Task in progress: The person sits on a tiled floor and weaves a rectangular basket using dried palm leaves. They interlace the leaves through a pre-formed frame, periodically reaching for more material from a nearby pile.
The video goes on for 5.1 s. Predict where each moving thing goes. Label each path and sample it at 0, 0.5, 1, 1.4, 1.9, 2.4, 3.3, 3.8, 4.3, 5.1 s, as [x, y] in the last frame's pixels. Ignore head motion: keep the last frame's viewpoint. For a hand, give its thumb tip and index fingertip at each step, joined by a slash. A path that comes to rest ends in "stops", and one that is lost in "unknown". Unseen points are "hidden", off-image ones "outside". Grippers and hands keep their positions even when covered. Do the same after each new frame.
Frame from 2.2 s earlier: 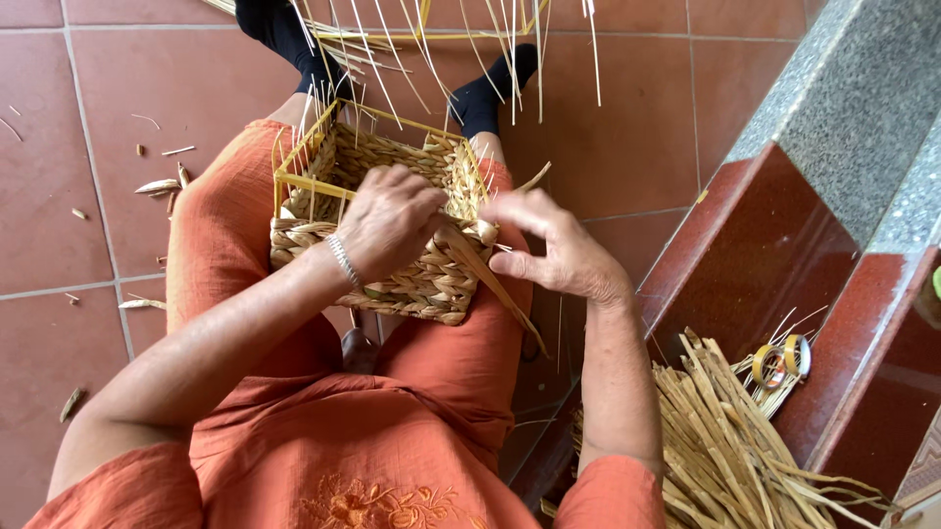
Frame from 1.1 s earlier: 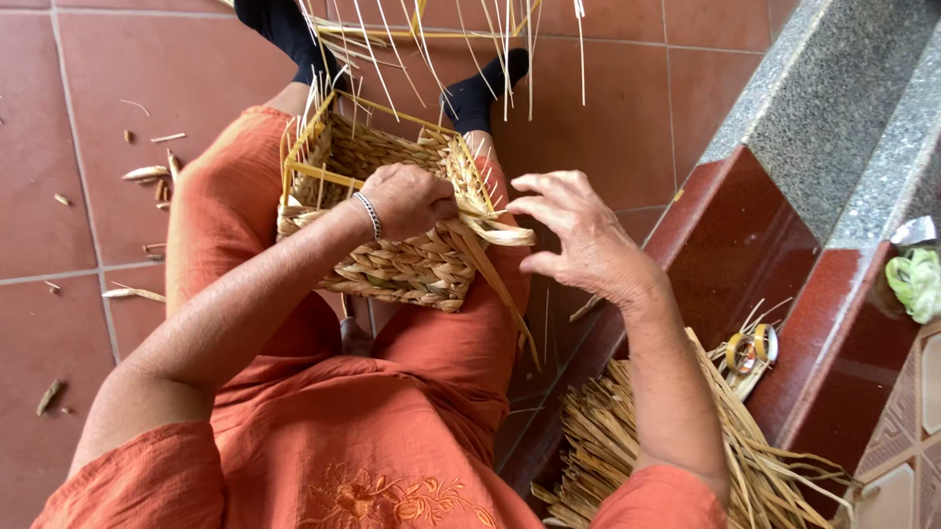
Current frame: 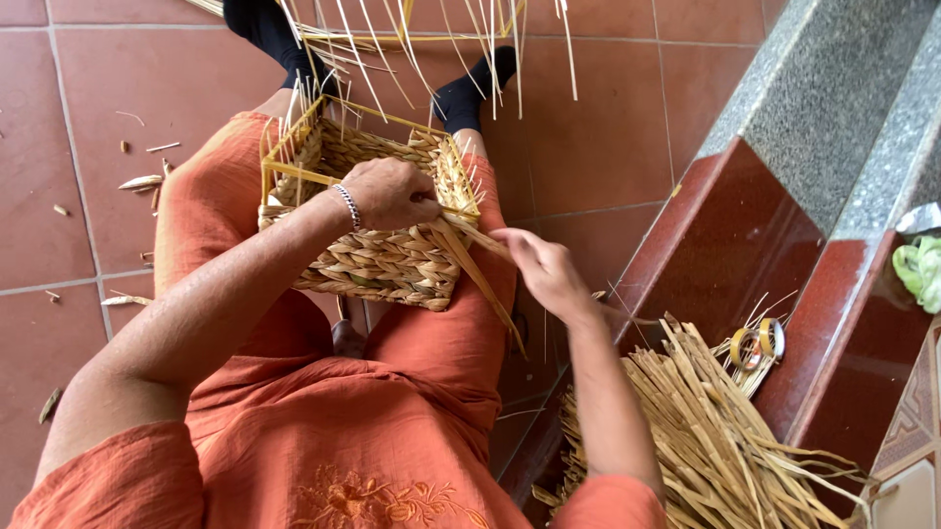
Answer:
left hand: [433, 209]/[426, 208] [432, 205]/[421, 210] [434, 217]/[454, 197] [437, 256]/[461, 219] [435, 238]/[447, 223] [451, 206]/[444, 196] [493, 279]/[512, 234] [353, 103]/[338, 119] [439, 228]/[439, 218] [427, 253]/[456, 239]
right hand: [507, 240]/[499, 232] [484, 236]/[499, 241] [460, 276]/[475, 253] [470, 227]/[475, 215] [471, 218]/[487, 210] [488, 234]/[496, 231] [561, 255]/[504, 226] [505, 297]/[471, 295] [537, 301]/[525, 295] [508, 265]/[509, 243]

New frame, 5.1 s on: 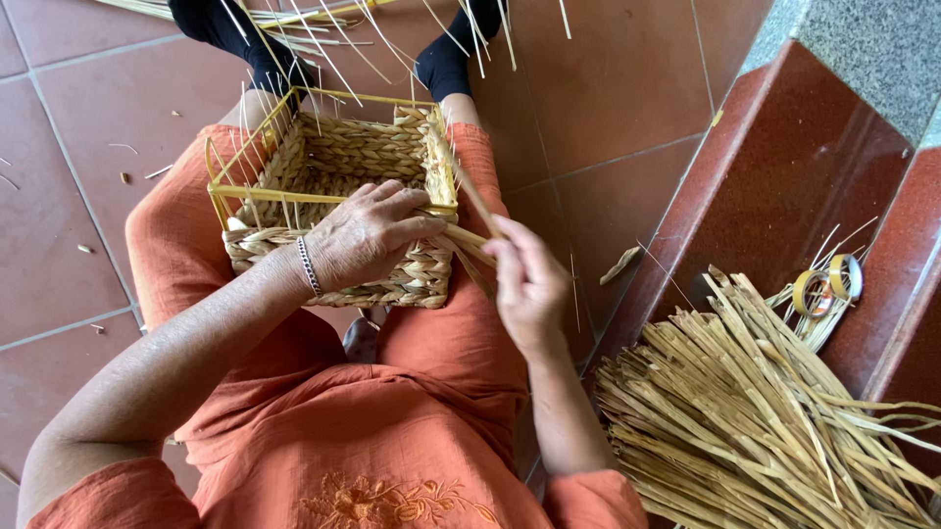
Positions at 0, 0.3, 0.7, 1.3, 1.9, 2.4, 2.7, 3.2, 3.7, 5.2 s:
small woven basket with yellow wire frame: [338, 203] [339, 197] [341, 194] [344, 193] [340, 193] [348, 197] [352, 193] [347, 185] [352, 185] [360, 178]
left hand: [415, 242]/[443, 223] [409, 231]/[444, 220] [422, 191]/[431, 194] [433, 190]/[435, 188] [336, 100]/[343, 88] [446, 187]/[439, 172] [391, 153]/[389, 144] [342, 248]/[374, 197] [344, 268]/[362, 216] [314, 250]/[309, 191]
right hand: [505, 244]/[501, 220] [460, 230]/[447, 201] [448, 234]/[445, 204] [465, 237]/[474, 201] [443, 222]/[448, 198] [453, 218]/[466, 196] [458, 236]/[460, 226] [390, 257]/[377, 216] [403, 256]/[376, 220] [408, 259]/[383, 218]

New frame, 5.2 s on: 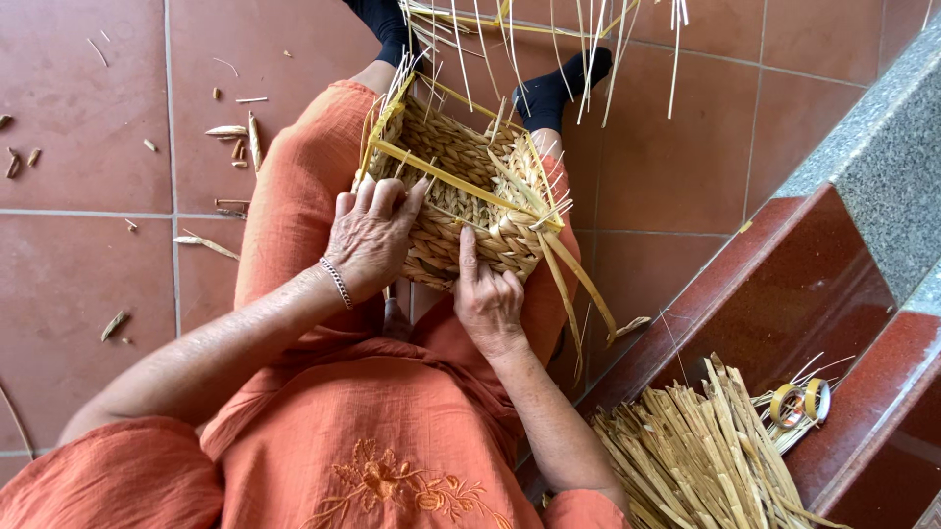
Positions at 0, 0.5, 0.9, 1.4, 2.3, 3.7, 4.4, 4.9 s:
small woven basket with yellow wire frame: [456, 184] [458, 196] [450, 201] [435, 200] [442, 203] [453, 202] [475, 204] [429, 195]
left hand: [399, 235]/[420, 181] [394, 248]/[420, 207] [515, 242]/[519, 214] [512, 234]/[504, 232] [507, 219]/[505, 215] [506, 241]/[503, 231] [535, 238]/[554, 224] [518, 234]/[505, 230]
right hand: [471, 270]/[471, 227] [502, 289]/[503, 272] [565, 273]/[578, 260] [560, 286]/[559, 288] [553, 253]/[546, 226] [560, 253]/[567, 249] [597, 279]/[613, 287] [621, 310]/[631, 305]

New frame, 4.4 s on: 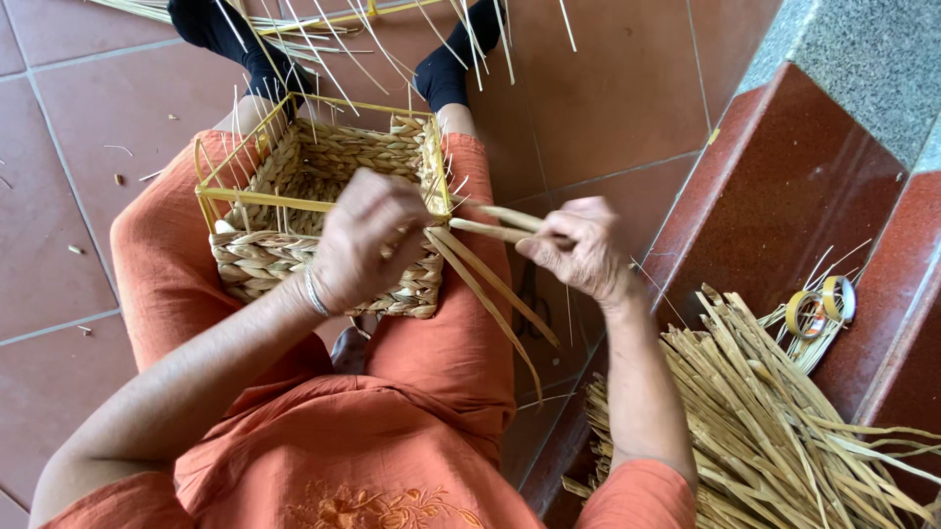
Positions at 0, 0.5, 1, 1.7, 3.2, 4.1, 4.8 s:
small woven basket with yellow wire frame: [329, 209] [331, 208] [291, 197] [366, 215] [345, 227] [359, 219] [382, 213]
left hand: [417, 223]/[423, 204] [440, 218]/[426, 218] [201, 174]/[205, 190] [207, 216]/[214, 200] [264, 228]/[260, 208] [270, 241]/[263, 225] [305, 188]/[323, 176]
right hand: [513, 243]/[537, 246] [571, 265]/[581, 256] [479, 161]/[484, 142] [497, 243]/[521, 210] [292, 263]/[267, 233] [314, 219]/[344, 223] [336, 278]/[356, 265]

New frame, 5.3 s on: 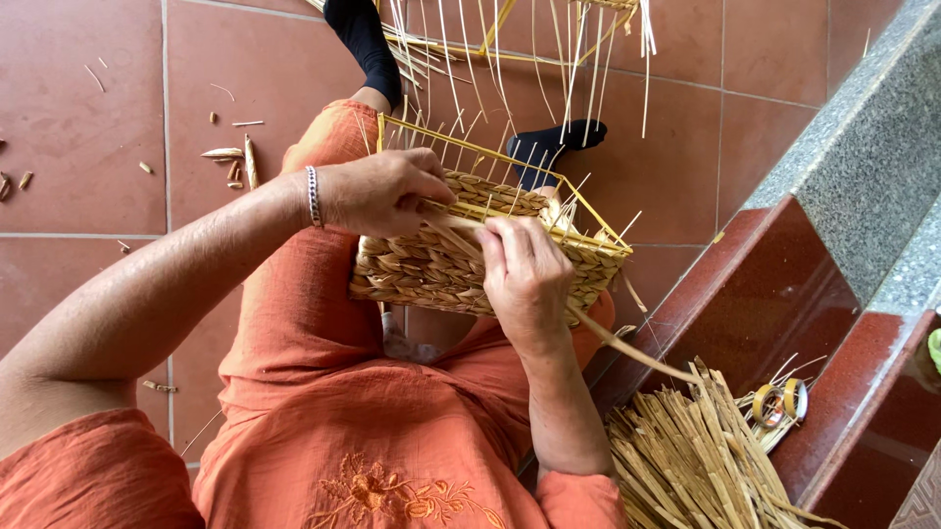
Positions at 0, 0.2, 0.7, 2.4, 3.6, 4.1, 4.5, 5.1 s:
small woven basket with yellow wire frame: [485, 225] [484, 227] [484, 234] hidden [496, 242] stops
long dried palm leaf strip: hidden hidden hidden [661, 354] [571, 302] [572, 320] [600, 350] [616, 392]
left hand: [416, 217]/[449, 206] [446, 235]/[443, 217] [425, 215]/[429, 202] unknown
right hand: [480, 233]/[491, 234] [483, 215]/[491, 216] [463, 224]/[491, 238] [664, 365]/[675, 365] [446, 236]/[463, 232] [474, 271]/[486, 254] [497, 224]/[504, 222] [486, 227]/[506, 233]

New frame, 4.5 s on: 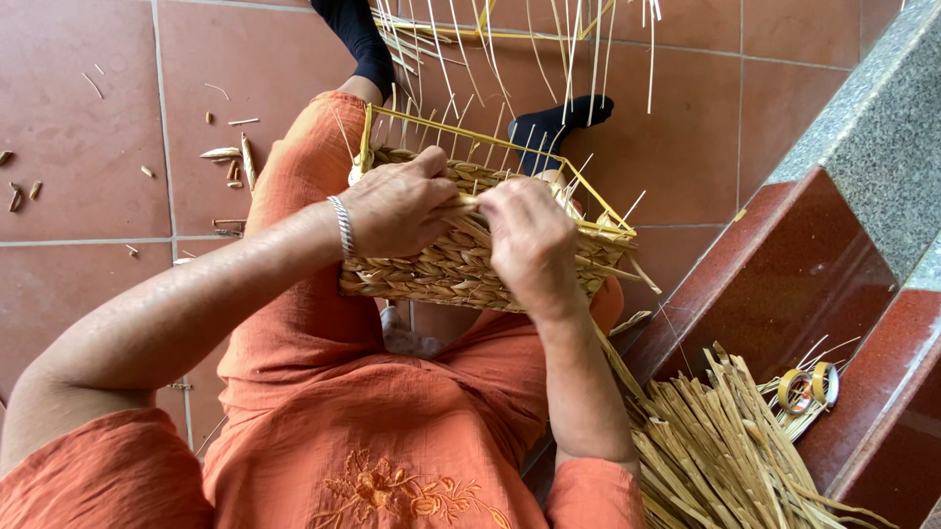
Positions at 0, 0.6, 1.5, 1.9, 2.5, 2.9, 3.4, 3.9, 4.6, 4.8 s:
small woven basket with yellow wire frame: [482, 217] [483, 218] [472, 232] [462, 229] [473, 221] [471, 231] [477, 231] [462, 241] [485, 225] [485, 223]
long dried palm leaf strip: [591, 326] [610, 370] hidden hidden hidden hidden hidden hidden hidden hidden
left hand: [445, 221]/[447, 207] [441, 202]/[438, 188] [439, 230]/[444, 199] [425, 223]/[434, 196] [428, 177]/[428, 170] [442, 178]/[435, 173] [450, 184]/[450, 161] [430, 181]/[469, 163] [474, 215]/[471, 194] [460, 215]/[468, 194]
right hand: [480, 200]/[486, 197] [472, 205]/[493, 210] [482, 194]/[490, 196] [465, 191]/[476, 189] [449, 215]/[472, 221] [470, 212]/[493, 224] [476, 244]/[496, 236] [489, 255]/[497, 255] [524, 195]/[534, 200] [511, 207]/[531, 202]

